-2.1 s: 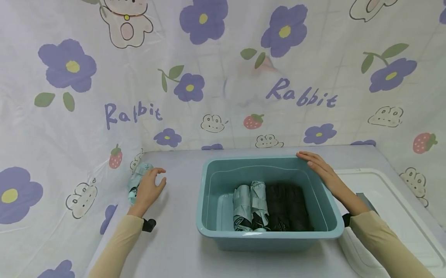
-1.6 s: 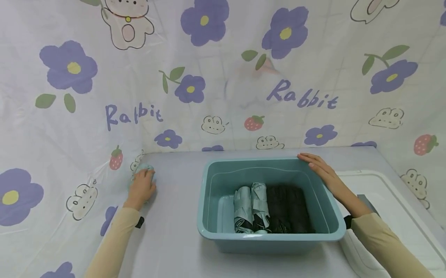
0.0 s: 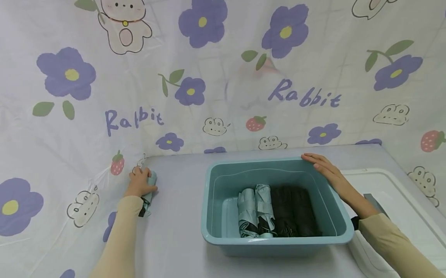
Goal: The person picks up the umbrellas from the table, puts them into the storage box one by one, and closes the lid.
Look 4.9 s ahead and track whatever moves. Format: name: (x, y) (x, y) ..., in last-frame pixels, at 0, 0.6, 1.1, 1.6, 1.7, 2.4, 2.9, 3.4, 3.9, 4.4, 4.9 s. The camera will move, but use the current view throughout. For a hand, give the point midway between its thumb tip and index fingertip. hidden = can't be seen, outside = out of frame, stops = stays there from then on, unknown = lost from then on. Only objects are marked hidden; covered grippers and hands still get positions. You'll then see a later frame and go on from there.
light blue folded umbrella: (146, 191) (148, 189) (155, 183) (162, 180) (163, 181) (176, 179) (185, 177) (196, 179) (211, 184) (225, 192) (229, 197)
left hand: (163, 178) (164, 174) (171, 171) (177, 167) (178, 167) (189, 165) (197, 161) (207, 161) (222, 165) (236, 172) (239, 176)

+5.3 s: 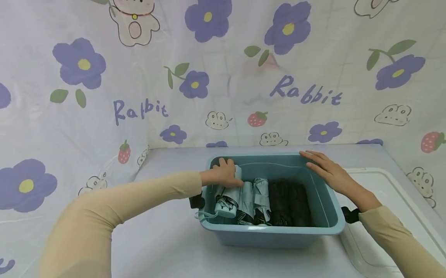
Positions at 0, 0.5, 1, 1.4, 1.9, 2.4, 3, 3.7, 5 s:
light blue folded umbrella: (229, 192) (233, 193) (234, 200) (231, 204) (230, 206) (228, 205) stops
left hand: (238, 173) (240, 170) (242, 175) (240, 179) (238, 182) (242, 184) (239, 163) (224, 155) (219, 159)

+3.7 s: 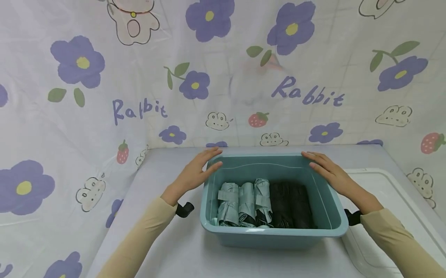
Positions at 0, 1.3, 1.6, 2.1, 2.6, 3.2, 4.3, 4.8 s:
white box lid with gray handle: (392, 219) (392, 219) (392, 219) (392, 219) (381, 217) (382, 215) (385, 194) (384, 183)
right hand: (302, 157) (339, 157) (347, 173) (355, 195) (361, 201) (363, 199) (369, 180) (369, 169)

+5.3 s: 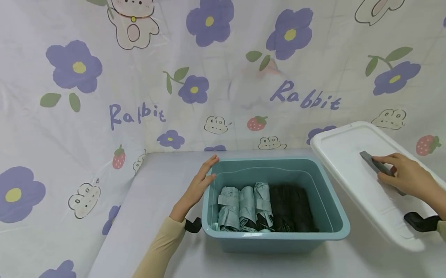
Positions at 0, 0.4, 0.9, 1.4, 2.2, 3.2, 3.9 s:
white box lid with gray handle: (381, 178) (380, 174) (375, 173) (365, 175) (340, 181) (300, 188) (281, 191)
right hand: (365, 165) (361, 163) (357, 164) (348, 167) (324, 173) (288, 179) (271, 183)

